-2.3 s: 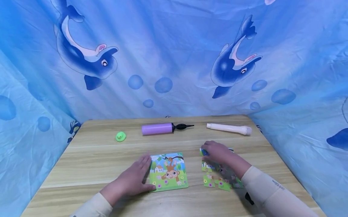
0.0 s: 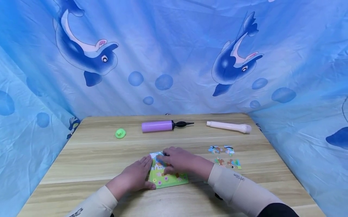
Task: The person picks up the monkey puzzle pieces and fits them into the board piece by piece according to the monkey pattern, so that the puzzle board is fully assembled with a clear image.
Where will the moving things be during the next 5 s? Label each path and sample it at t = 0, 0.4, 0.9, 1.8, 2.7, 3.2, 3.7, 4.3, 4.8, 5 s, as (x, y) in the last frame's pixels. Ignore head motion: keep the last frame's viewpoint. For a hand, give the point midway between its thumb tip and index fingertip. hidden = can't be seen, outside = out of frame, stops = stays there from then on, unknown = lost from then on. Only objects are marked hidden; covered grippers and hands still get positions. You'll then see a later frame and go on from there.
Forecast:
branch and monkey tail puzzle piece: (216, 149) (215, 149) (213, 149) (185, 151) (164, 156) (163, 156) (167, 156) stops
right hand: (156, 164) (187, 145) (209, 152) (182, 154) (159, 160) (159, 160) (161, 156) (199, 140) (223, 150) (225, 151)

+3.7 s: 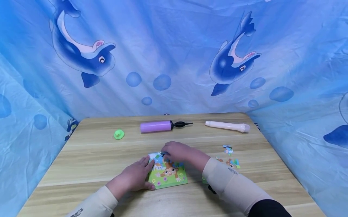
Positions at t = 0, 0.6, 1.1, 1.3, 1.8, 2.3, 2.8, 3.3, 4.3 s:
dark branch corner puzzle piece: (228, 149) (228, 148) (227, 148) (227, 148) (220, 148) (199, 147) (193, 154) (189, 155) (176, 156)
right hand: (160, 157) (198, 140) (222, 150) (223, 151) (218, 151) (196, 150) (188, 158) (185, 160) (170, 164)

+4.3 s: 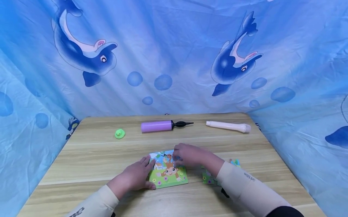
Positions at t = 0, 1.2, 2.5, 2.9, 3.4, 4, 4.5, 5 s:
little house puzzle piece: (207, 164) (207, 164) (192, 160) (171, 162) (160, 167) (158, 168) stops
right hand: (171, 163) (180, 154) (191, 161) (169, 164) (158, 168) (157, 171) (158, 175) (156, 174)

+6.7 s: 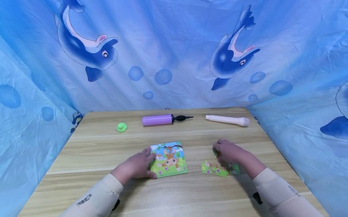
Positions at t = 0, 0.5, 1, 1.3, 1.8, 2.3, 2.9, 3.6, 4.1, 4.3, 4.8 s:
monkey body puzzle piece: (217, 153) (210, 151) (200, 149) (191, 150) (170, 156) stops
monkey ear and tree puzzle piece: (233, 155) (233, 155) (233, 155) (233, 155) (233, 155) (233, 155) (233, 155) (233, 155) (233, 155) (231, 154) (220, 153)
right hand: (213, 157) (206, 155) (197, 153) (188, 154) (167, 161) (161, 161) (161, 162) (190, 147) (222, 150) (227, 157) (216, 156)

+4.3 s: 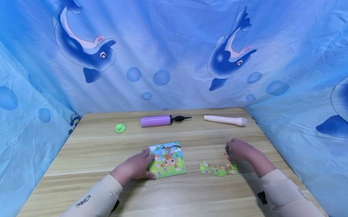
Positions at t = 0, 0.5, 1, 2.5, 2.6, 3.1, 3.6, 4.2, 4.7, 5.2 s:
monkey ear and tree puzzle piece: (229, 153) (218, 152) (204, 151) (174, 158) (175, 159) (177, 157) stops
flowery grass corner puzzle piece: (205, 168) (205, 168) (205, 168) (205, 168) (205, 168) (205, 168) (203, 168) (184, 166) (158, 168) (156, 169)
right hand: (226, 156) (215, 156) (202, 155) (169, 162) (169, 161) (187, 158) (204, 171) (184, 167) (163, 171) (158, 174)

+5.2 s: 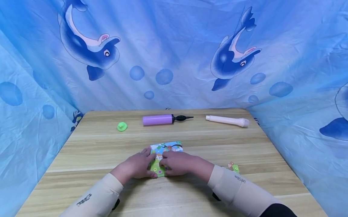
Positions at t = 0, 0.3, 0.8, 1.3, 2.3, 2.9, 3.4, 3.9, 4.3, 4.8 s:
monkey chin and grass puzzle piece: (220, 173) (220, 173) (220, 173) (220, 173) (206, 167) (182, 163) (169, 168) stops
right hand: (160, 173) (159, 173) (174, 158) (209, 162) (204, 166) (177, 161) (164, 165) (162, 167) (162, 169) (170, 172)

